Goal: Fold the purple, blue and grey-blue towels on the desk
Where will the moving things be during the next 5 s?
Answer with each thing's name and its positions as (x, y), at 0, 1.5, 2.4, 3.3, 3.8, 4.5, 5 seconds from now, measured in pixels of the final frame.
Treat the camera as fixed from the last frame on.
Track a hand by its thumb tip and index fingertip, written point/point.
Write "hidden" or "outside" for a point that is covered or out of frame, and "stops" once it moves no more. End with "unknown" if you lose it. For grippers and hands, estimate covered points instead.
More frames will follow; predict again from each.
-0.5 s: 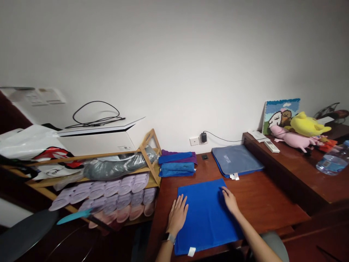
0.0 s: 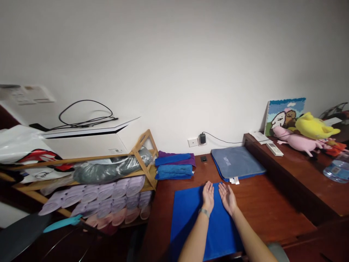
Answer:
left hand: (206, 184)/(210, 180) (193, 199)/(196, 193) (174, 254)/outside (189, 239)/(186, 222) (188, 236)/(181, 218) (173, 188)/(176, 183) (188, 203)/(185, 193)
right hand: (227, 186)/(223, 184) (227, 185)/(222, 184) (235, 209)/(229, 207) (220, 202)/(217, 198) (223, 185)/(221, 184) (222, 183)/(219, 183) (226, 189)/(222, 189)

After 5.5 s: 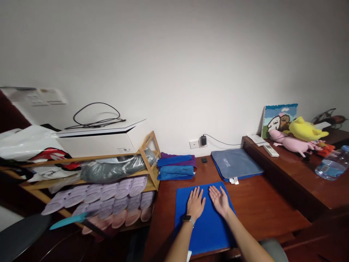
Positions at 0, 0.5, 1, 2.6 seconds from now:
left hand: (204, 197)/(203, 188) (186, 195)/(181, 187) (203, 214)/(201, 201) unknown
right hand: (219, 186)/(214, 185) (229, 182)/(224, 180) (235, 198)/(229, 195) (258, 234)/(249, 223)

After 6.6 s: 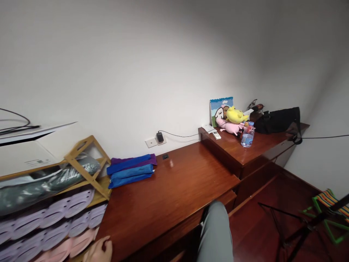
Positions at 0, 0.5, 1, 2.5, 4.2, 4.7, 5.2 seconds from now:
light blue towel: (131, 175) (131, 175) (131, 175) (143, 216) (137, 219) (167, 208) (171, 205)

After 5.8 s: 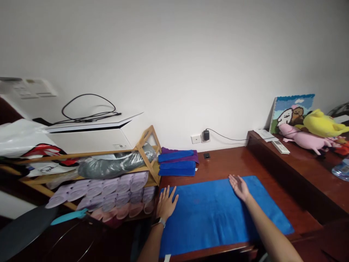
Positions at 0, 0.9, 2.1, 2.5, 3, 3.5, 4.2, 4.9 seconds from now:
left hand: (177, 196)/(175, 187) (176, 195)/(173, 186) (174, 195)/(172, 187) (159, 250)/(159, 240) (153, 242)/(153, 231) (150, 249)/(154, 241) (180, 193)/(177, 185) (174, 195)/(171, 187)
right hand: (237, 174)/(235, 177) (237, 183)/(236, 176) (251, 182)/(253, 176) (225, 229)/(221, 213) (246, 224)/(242, 210) (260, 226)/(254, 213) (231, 184)/(230, 176) (251, 182)/(253, 175)

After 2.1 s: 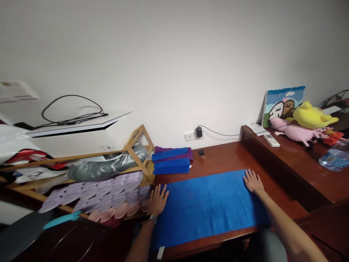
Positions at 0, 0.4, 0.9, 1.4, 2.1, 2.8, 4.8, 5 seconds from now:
light blue towel: (210, 207) (210, 207) (210, 207) (210, 207) (210, 207) (210, 207) (207, 208) (201, 212)
left hand: (168, 193)/(166, 185) (153, 247)/(154, 237) (147, 239)/(147, 229) (144, 246)/(148, 238) (174, 191)/(171, 183) (168, 193)/(165, 185) unknown
right hand: (243, 177)/(245, 170) (217, 223)/(214, 208) (237, 217)/(234, 204) (250, 218)/(246, 206) (224, 179)/(224, 172) (244, 176)/(245, 170) (241, 165)/(240, 164) (234, 164)/(234, 165)

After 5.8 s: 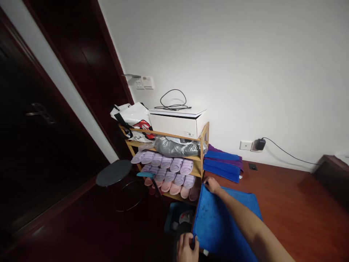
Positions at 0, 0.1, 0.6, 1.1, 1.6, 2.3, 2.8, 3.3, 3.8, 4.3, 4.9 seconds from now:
light blue towel: (224, 224) (223, 223) (227, 221) (240, 205) (290, 253) outside outside (255, 231) (252, 228) stops
left hand: (193, 237)/(194, 240) (193, 238)/(195, 241) (189, 228)/(189, 230) (206, 202)/(197, 201) (248, 229)/(229, 209) (279, 250)/(267, 243) outside/(288, 252) (223, 220)/(221, 221) (219, 222)/(220, 225) (238, 205)/(235, 193) (255, 202)/(251, 192)
right hand: (203, 185)/(203, 186) (204, 185)/(204, 185) (213, 178)/(212, 177) (287, 175)/(277, 171) outside outside outside (263, 191)/(255, 183) (275, 216)/(272, 205) (266, 207)/(265, 196) (268, 206)/(267, 197)

